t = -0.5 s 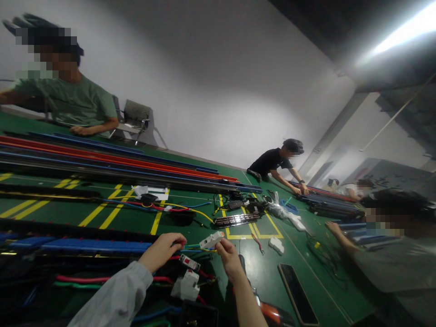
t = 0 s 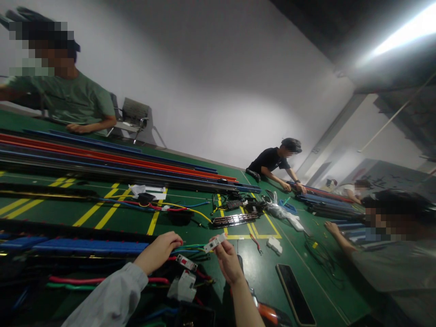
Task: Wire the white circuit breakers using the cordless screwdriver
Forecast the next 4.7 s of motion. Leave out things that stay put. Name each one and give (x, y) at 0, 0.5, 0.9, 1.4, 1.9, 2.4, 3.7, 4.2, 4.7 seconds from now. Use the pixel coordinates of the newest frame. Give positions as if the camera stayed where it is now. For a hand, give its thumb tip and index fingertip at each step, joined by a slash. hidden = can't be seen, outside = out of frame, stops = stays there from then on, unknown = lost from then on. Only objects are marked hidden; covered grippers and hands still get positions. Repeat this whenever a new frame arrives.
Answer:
white circuit breaker with orange switch: (215, 243) (201, 239) (199, 239) (196, 240) stops
black and orange cordless screwdriver: (251, 292) (251, 292) (251, 292) (251, 292) (251, 292) (251, 292) (251, 292) (251, 292) (242, 296)
short red wire with metal lugs: hidden hidden hidden hidden hidden hidden (228, 240) (258, 273) (254, 272)
left hand: (181, 241)/(183, 245) (182, 241)/(185, 244) (181, 242)/(185, 245) (181, 243)/(184, 246) (178, 244)/(190, 235) (178, 246)/(189, 237) (180, 246)/(186, 246) stops
right hand: (217, 244)/(213, 238) (209, 240)/(208, 234) (207, 240)/(206, 233) (206, 242)/(204, 234) (205, 243)/(203, 236) (205, 243)/(203, 236) (225, 241)/(223, 235) (253, 270)/(252, 258) (252, 314)/(244, 280)

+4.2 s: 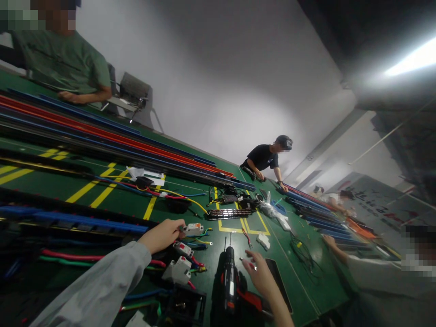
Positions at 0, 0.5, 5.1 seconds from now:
black and orange cordless screwdriver: (232, 283) (229, 286) (222, 244)
right hand: (246, 261)/(245, 250) (241, 299)/(237, 269) (233, 260)/(231, 231)

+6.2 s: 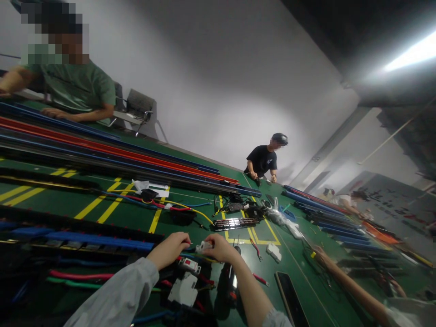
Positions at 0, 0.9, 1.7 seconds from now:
right hand: (205, 252)/(205, 241) (202, 246)/(202, 239) (228, 250)/(226, 234)

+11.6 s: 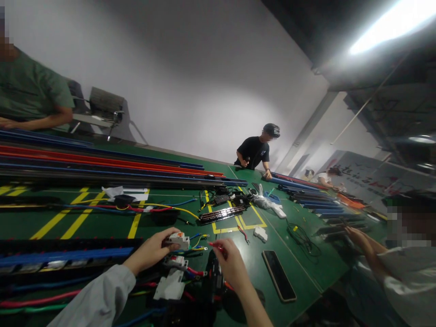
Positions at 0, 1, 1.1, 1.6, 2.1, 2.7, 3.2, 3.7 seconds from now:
black and orange cordless screwdriver: (217, 276) (217, 276) (217, 276) (219, 271) (208, 282) (230, 257) (196, 246) (207, 227)
short red wire with metal lugs: (217, 245) (195, 251) (194, 251) (195, 248) (191, 246) (193, 247) (191, 249) (197, 240)
left hand: (177, 246)/(181, 235) (185, 255)/(186, 243) (186, 255)/(186, 245) (185, 251)/(184, 243) (183, 249)/(182, 241) (182, 250)/(181, 239) (182, 250)/(181, 239) (187, 243)/(186, 231)
right hand: (219, 246)/(216, 244) (196, 253)/(191, 250) (195, 253)/(191, 250) (218, 262)/(219, 239) (230, 292)/(226, 263) (236, 255)/(233, 253) (228, 253)/(220, 249) (228, 237)/(225, 235)

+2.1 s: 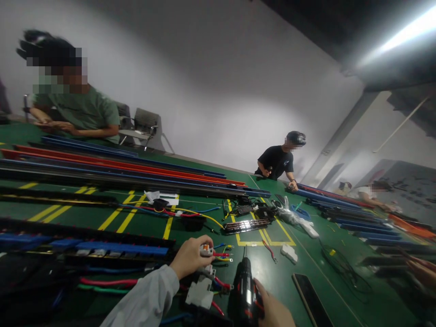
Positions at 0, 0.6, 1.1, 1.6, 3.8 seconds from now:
white circuit breaker with orange switch: (206, 250) (206, 252) (207, 252) (211, 242) (214, 247)
black and orange cordless screwdriver: (245, 295) (281, 271) (267, 254) (272, 240) hidden
left hand: (213, 257)/(212, 249) (212, 259)/(210, 247) (212, 259)/(210, 247) (216, 252)/(214, 240) (217, 256)/(217, 245)
right hand: (260, 314)/(254, 280) (268, 273)/(264, 269) (263, 269)/(254, 262) (261, 252)/(258, 249) unknown

